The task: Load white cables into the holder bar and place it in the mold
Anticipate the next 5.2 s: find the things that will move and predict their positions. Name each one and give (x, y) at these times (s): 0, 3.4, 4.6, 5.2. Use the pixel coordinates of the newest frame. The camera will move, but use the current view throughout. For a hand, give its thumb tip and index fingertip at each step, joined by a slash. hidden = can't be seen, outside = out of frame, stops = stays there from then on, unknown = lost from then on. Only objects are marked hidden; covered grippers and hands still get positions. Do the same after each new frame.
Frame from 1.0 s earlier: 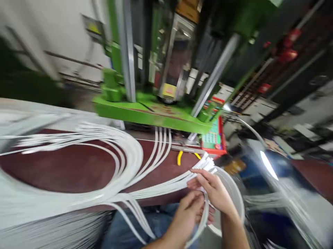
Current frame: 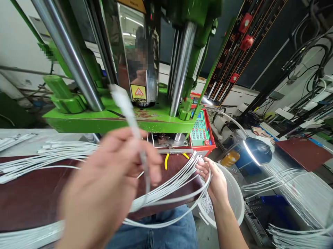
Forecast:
bunch of four white cables: (207, 185) (199, 213) (189, 210) (171, 208)
right hand: (209, 161)/(205, 158) (199, 182)/(186, 183) (186, 186)/(179, 182) (174, 153)/(174, 150)

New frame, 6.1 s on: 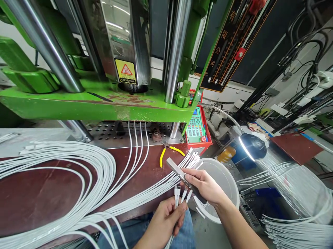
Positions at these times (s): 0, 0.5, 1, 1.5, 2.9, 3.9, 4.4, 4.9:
metal holder bar: (182, 176) (183, 178) (181, 180) (178, 182) (186, 179) (185, 177) (180, 170) (165, 147)
bunch of four white cables: (178, 206) (179, 210) (177, 212) (176, 215) (182, 213) (183, 208) (180, 202) (172, 172)
left hand: (188, 200)/(183, 217) (187, 197)/(186, 211) (185, 199)/(180, 210) (187, 199)/(181, 208) (177, 194)/(175, 206) (178, 196)/(170, 211) unknown
right hand: (185, 175)/(177, 170) (185, 178)/(177, 172) (183, 180)/(175, 175) (182, 183)/(174, 176) (191, 180)/(181, 175) (188, 180)/(179, 176) (185, 180)/(176, 170) (171, 147)/(165, 145)

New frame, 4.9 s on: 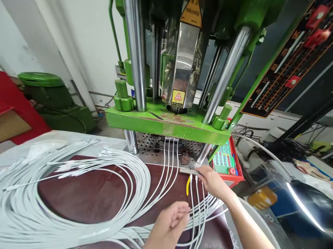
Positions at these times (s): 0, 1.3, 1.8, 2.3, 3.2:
metal holder bar: hidden hidden hidden (178, 187) (183, 207)
bunch of four white cables: (198, 204) (197, 197) stops
bunch of white cables with molded plugs: (170, 169) (164, 168) (166, 168) (188, 230) outside
left hand: (190, 209)/(189, 204) (170, 150)/(172, 151) (171, 155)/(174, 156) (160, 194)/(172, 198) (169, 191)/(169, 214)

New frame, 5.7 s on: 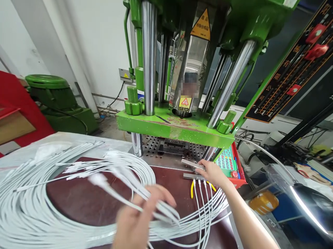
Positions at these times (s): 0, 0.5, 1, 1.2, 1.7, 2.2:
metal holder bar: (197, 177) (197, 177) (197, 177) (197, 177) (204, 177) (213, 173)
metal holder bar: (194, 165) (190, 168) (197, 168) (200, 170) stops
bunch of four white cables: (205, 207) (205, 207) (205, 207) (205, 207) (214, 206) (223, 216)
right hand: (197, 168)/(198, 167) (193, 171)/(192, 168) (212, 170)/(210, 168) (216, 171)/(216, 176) (219, 170)/(226, 183) (217, 177)/(219, 182)

